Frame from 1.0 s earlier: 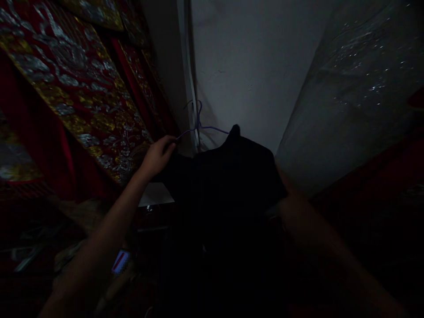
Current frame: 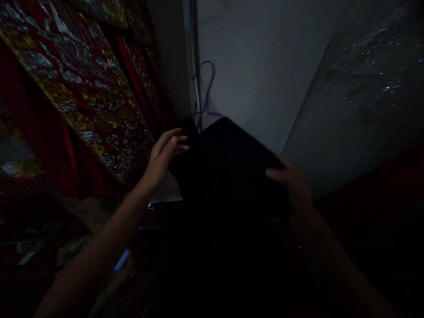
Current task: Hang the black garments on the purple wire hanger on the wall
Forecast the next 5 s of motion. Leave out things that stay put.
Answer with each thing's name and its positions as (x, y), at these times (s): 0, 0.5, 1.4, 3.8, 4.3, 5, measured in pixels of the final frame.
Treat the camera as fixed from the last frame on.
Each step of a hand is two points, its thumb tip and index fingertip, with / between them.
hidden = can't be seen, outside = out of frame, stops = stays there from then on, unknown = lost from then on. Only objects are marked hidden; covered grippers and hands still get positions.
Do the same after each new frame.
black garment: (222, 208) (200, 220) (199, 213) (199, 215) (209, 258) (195, 238)
purple wire hanger: (205, 113) (182, 150) (198, 131) (196, 137) stops
left hand: (175, 135)/(185, 129) (184, 147)/(181, 158) (193, 148)/(193, 137) unknown
right hand: (242, 182)/(233, 169) (216, 269)/(200, 251) (206, 204)/(204, 211) (206, 204)/(207, 217) (202, 214)/(199, 205) (218, 157)/(220, 165)

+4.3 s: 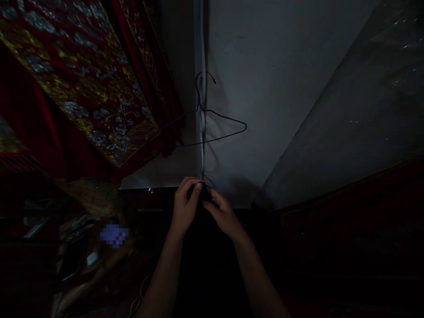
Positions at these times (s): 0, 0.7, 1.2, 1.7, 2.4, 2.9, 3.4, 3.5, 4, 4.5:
black garment: (207, 247) (193, 224) (202, 224) (213, 216) (215, 218) (214, 213) (206, 205) (214, 203) (180, 216) (204, 204)
purple wire hanger: (200, 119) (200, 119) (206, 116) (203, 110) (202, 108) (203, 111) (203, 107) (195, 98) (165, 132) (226, 114)
left hand: (203, 184)/(207, 185) (178, 190)/(179, 195) (171, 143)/(171, 138) (167, 125)/(173, 125) (165, 125)/(171, 124) (171, 129)/(182, 120) (169, 121)/(169, 123) (173, 116)/(171, 119) (180, 130)/(185, 129) (165, 154)/(185, 155)
right hand: (201, 202)/(199, 193) (222, 144)/(224, 152) (227, 150)/(234, 160) (272, 124)/(270, 133) (274, 120)/(287, 142) unknown

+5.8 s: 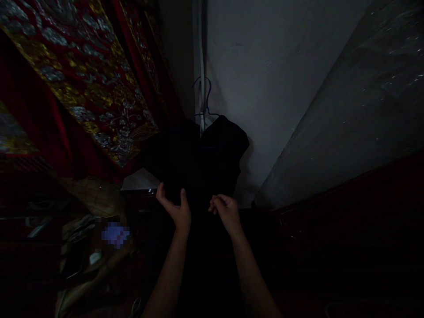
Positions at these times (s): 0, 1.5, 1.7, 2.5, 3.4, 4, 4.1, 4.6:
black garment: (202, 203) (194, 203) (195, 204) (203, 245) (203, 226) (208, 217) (208, 216) (213, 211)
left hand: (186, 190)/(170, 183) (148, 133)/(152, 137) (158, 166)/(163, 169) (201, 188)/(206, 184) (173, 141)/(179, 137) (165, 133)/(175, 129) (169, 136)/(177, 132) (182, 130)/(188, 118)
right hand: (212, 197)/(210, 204) (204, 171)/(203, 179) (208, 181)/(207, 190) (212, 184)/(211, 186) (225, 153)/(230, 163) (256, 135)/(257, 135) (263, 128)/(265, 123) unknown

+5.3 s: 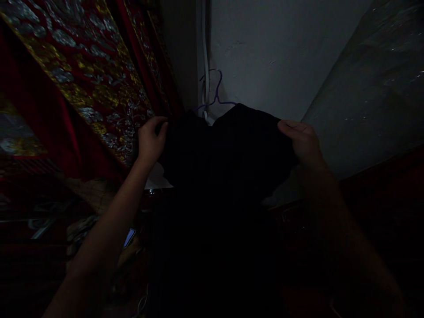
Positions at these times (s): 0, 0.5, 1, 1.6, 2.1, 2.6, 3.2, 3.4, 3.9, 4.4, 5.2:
black garment: (215, 203) (193, 234) (196, 207) (198, 187) (203, 200) (207, 197) (208, 199) (211, 199) (209, 205) (199, 203) (211, 229)
purple wire hanger: (217, 103) (199, 174) (201, 127) (203, 92) (208, 113) (206, 117) stops
left hand: (168, 125)/(169, 123) (210, 163)/(215, 167) unknown
right hand: (275, 123)/(273, 130) (221, 250)/(205, 226) (211, 212)/(203, 216) (209, 179)/(205, 189) (210, 174)/(211, 185) (207, 198)/(210, 214) (210, 150)/(210, 161) (206, 133)/(205, 145) (211, 141)/(209, 156) (207, 191)/(208, 204) (211, 176)/(204, 179)

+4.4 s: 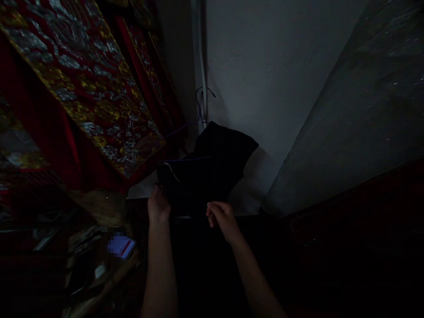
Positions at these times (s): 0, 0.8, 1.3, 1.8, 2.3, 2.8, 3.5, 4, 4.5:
black garment: (199, 212) (211, 241) (209, 233) (207, 234) (200, 227) (205, 232) (206, 228) (217, 214) (214, 214)
left hand: (163, 184)/(163, 189) (200, 179)/(202, 182) (205, 193)/(209, 187) (186, 220)/(184, 218) (166, 181)/(162, 182) (176, 188)/(170, 189) (181, 143)/(185, 143) (169, 142)/(169, 148) (168, 139)/(168, 142)
right hand: (207, 200)/(208, 214) (211, 184)/(204, 187) (214, 175)/(216, 178) (228, 164)/(221, 158) (224, 153)/(227, 158) (233, 155)/(237, 160) (242, 154)/(239, 141) (266, 129)/(262, 137) unknown

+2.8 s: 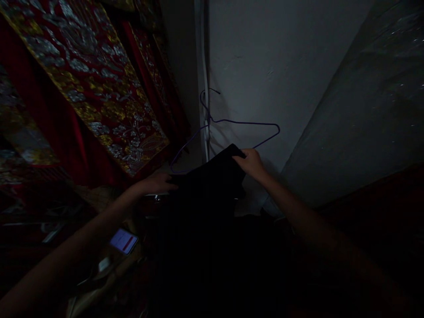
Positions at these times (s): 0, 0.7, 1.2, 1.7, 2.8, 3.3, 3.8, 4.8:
black garment: (205, 230) (205, 226) (217, 213) (214, 213) (202, 218) (205, 215) (202, 210) (209, 208)
purple wire hanger: (211, 130) (208, 129) (206, 122) (204, 123) (218, 131) (208, 123) (213, 122) (213, 122)
left hand: (178, 186)/(172, 187) (183, 143)/(187, 143) (171, 142)/(172, 147) (170, 139)/(171, 142) unknown
right hand: (234, 155)/(238, 161) (243, 155)/(240, 141) (267, 130)/(263, 139) unknown

